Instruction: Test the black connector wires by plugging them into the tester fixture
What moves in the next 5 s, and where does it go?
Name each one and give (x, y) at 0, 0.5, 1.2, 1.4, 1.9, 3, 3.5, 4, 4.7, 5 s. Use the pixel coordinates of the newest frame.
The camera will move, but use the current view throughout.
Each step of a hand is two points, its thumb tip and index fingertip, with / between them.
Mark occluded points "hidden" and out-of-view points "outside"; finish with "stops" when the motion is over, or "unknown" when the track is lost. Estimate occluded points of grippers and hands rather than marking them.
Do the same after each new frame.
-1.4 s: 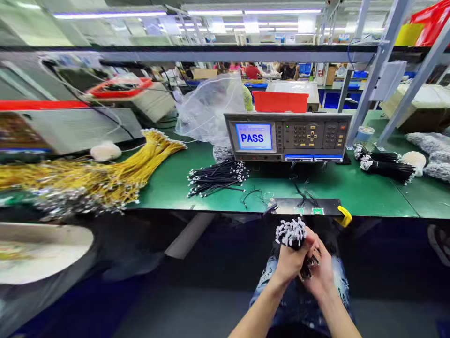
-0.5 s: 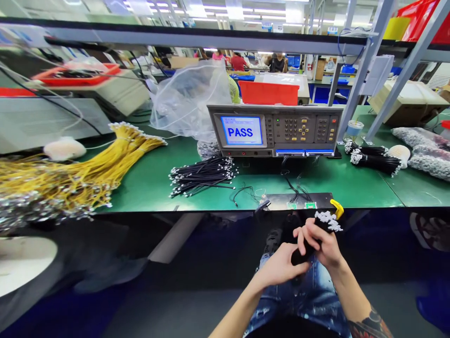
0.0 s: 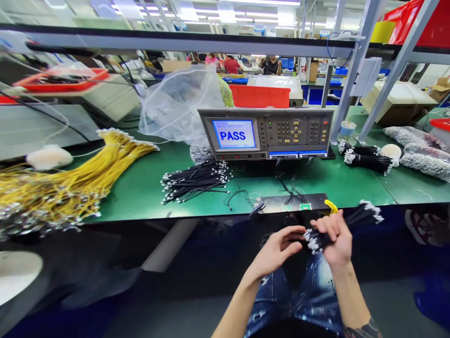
bundle of black wires with white connectors: (341, 228) (349, 219) (314, 227) (313, 225) (287, 261) (269, 252) (266, 256) (279, 255) (273, 239) (275, 231)
black wire with white connectors: hidden hidden hidden hidden hidden (299, 233) (293, 243) (308, 243) (299, 235) (298, 229)
left hand: (304, 245)/(307, 233) (258, 214)/(281, 199) (266, 226)/(293, 211) (281, 243)/(298, 223) (297, 242)/(298, 260) (285, 234)/(287, 239) (277, 245)/(282, 247) (294, 243)/(301, 247) (289, 225)/(290, 229) (289, 216)/(289, 220)
right hand: (342, 209)/(339, 236) (342, 204)/(335, 229) (301, 219)/(300, 246) (292, 244)/(305, 258) (296, 284)/(296, 273) (317, 213)/(314, 218) (305, 225)/(303, 225) (320, 236)/(319, 230) (307, 217)/(305, 223) (305, 208)/(303, 217)

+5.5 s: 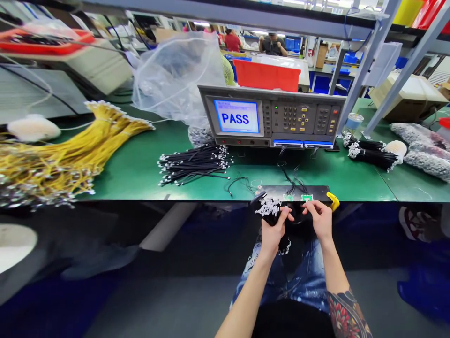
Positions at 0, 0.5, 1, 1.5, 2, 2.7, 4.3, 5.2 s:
bundle of black wires with white connectors: (274, 221) (274, 222) (277, 215) (277, 213) (278, 211) (279, 210) (282, 239) (280, 233)
black wire with white connectors: (297, 221) (298, 221) (299, 219) (301, 219) (301, 217) (302, 219) (311, 237) (311, 232)
left hand: (291, 208)/(289, 212) (290, 207)/(290, 211) (293, 203)/(293, 210) (289, 202)/(291, 209) (290, 201)/(292, 210) (289, 199)/(293, 208) (298, 222)/(300, 230) (291, 215)/(292, 226)
right hand: (306, 202)/(303, 209) (306, 201)/(303, 208) (309, 203)/(305, 210) (321, 217)/(319, 221) (320, 220)/(317, 223) (317, 220)/(314, 224) (300, 214)/(300, 214) (312, 208)/(313, 211)

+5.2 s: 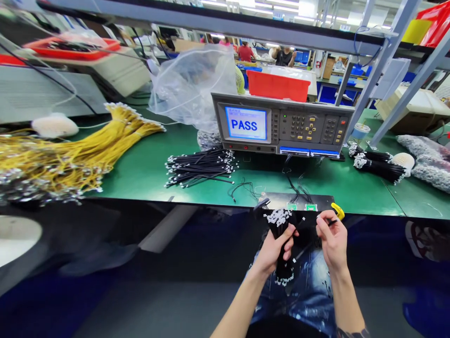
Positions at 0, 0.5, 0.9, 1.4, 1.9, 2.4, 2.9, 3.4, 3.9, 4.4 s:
bundle of black wires with white connectors: (283, 242) (274, 237) (272, 240) (278, 238) (277, 232) (280, 223) (279, 222) (280, 220) (279, 232) (285, 246)
black wire with white connectors: (315, 244) (315, 243) (318, 252) (315, 251) (314, 248) (317, 249) (320, 255) (318, 255) (306, 249) (320, 255)
black wire with white connectors: (309, 228) (305, 229) (298, 232) (301, 238) (300, 235) (302, 234) (300, 233) (302, 229) (302, 239) hidden
left hand: (296, 224)/(295, 235) (286, 222)/(287, 227) (284, 233)/(283, 221) (290, 222)/(291, 226) (294, 219)/(295, 224) (298, 212)/(296, 219) (296, 208)/(293, 217) (295, 207)/(295, 216) (297, 224)/(293, 225) (306, 234)/(304, 238)
right hand: (317, 218)/(317, 221) (336, 214)/(334, 217) (314, 213)/(311, 218) (311, 209)/(308, 217) (310, 210)/(308, 217) (316, 212)/(313, 219) (323, 226)/(320, 235) (320, 229)/(317, 236) (313, 219)/(310, 225) (321, 224)/(323, 229)

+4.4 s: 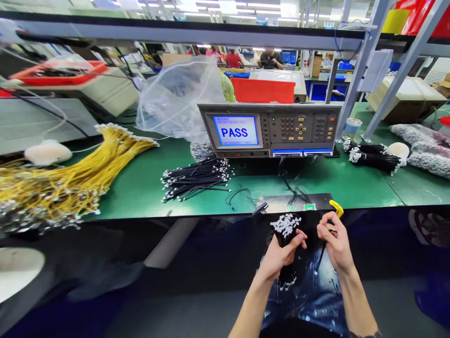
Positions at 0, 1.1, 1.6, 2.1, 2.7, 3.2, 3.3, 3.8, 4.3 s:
bundle of black wires with white connectors: (287, 248) (286, 242) (283, 242) (272, 247) (275, 241) (280, 228) (280, 226) stops
black wire with white connectors: (322, 253) (318, 256) (328, 242) (322, 246) (320, 235) (322, 239) (322, 245) (326, 250) (326, 251)
left hand: (306, 234)/(306, 238) (304, 229)/(301, 236) (295, 223)/(292, 235) (285, 232)/(285, 234) (289, 223)/(290, 230) (296, 215)/(295, 220) (296, 213)/(294, 219) (294, 211)/(293, 219) (295, 208)/(294, 217)
right hand: (320, 223)/(324, 227) (309, 225)/(307, 222) (329, 219)/(327, 222) (318, 213)/(317, 218) (309, 209)/(309, 217) (315, 211)/(311, 216) (318, 214)/(314, 219) (322, 221)/(317, 224) (321, 222)/(317, 225)

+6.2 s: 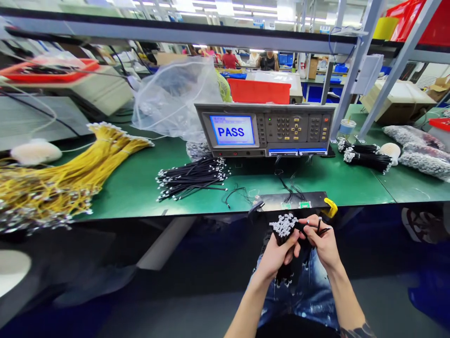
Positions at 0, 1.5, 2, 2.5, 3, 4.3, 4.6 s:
bundle of black wires with white connectors: (285, 244) (276, 237) (276, 224) (276, 223) (276, 222) (284, 241) (284, 244)
black wire with white connectors: (314, 242) (312, 228) (314, 229) (318, 239) stops
left hand: (301, 229)/(303, 238) (289, 219)/(294, 225) (291, 208)/(292, 216) (291, 207)/(292, 215) (291, 206)/(292, 213) (300, 224)/(299, 235) (300, 226)/(299, 237)
right hand: (303, 226)/(301, 222) (304, 206)/(302, 214) (307, 207)/(304, 215) (312, 214)/(308, 220) (309, 213)/(305, 220) (304, 222)/(301, 220) (312, 218)/(308, 222)

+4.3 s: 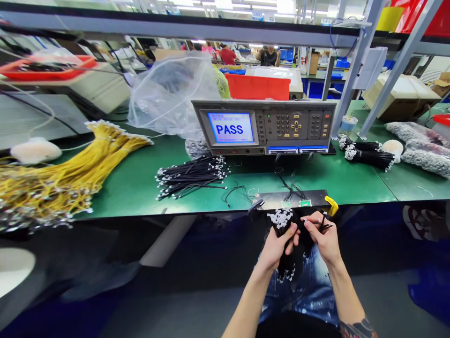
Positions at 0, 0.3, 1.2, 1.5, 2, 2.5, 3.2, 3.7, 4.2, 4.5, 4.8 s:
bundle of black wires with white connectors: (284, 240) (283, 243) (266, 246) (267, 244) (262, 241) (265, 242) (275, 226) (276, 222) (275, 221) (274, 230) (274, 241)
black wire with white connectors: (316, 238) (317, 237) (318, 225) (315, 226) (313, 226) (313, 225) (326, 230) (324, 233) (316, 229) (311, 231) (326, 236)
black wire with white connectors: hidden (302, 236) (293, 224) (290, 227) (287, 222) (289, 224) (299, 229) (298, 227) (297, 227) (297, 232) hidden
left hand: (300, 223)/(299, 234) (300, 226)/(299, 236) (278, 235)/(280, 224) (277, 228)/(282, 221) (270, 222)/(271, 219) (269, 222)/(274, 220) (291, 209)/(291, 215) (290, 205)/(291, 213) (288, 204)/(290, 211) (290, 213)/(291, 221) (292, 223)/(293, 226)
right hand: (304, 221)/(301, 219) (312, 217)/(308, 220) (311, 206)/(309, 211) (305, 205)/(303, 211) (303, 206)/(302, 212) (303, 205)/(302, 211) (321, 210)/(318, 214) (319, 213)/(315, 217) (310, 210)/(305, 217) (307, 210)/(306, 220) (327, 213)/(326, 224)

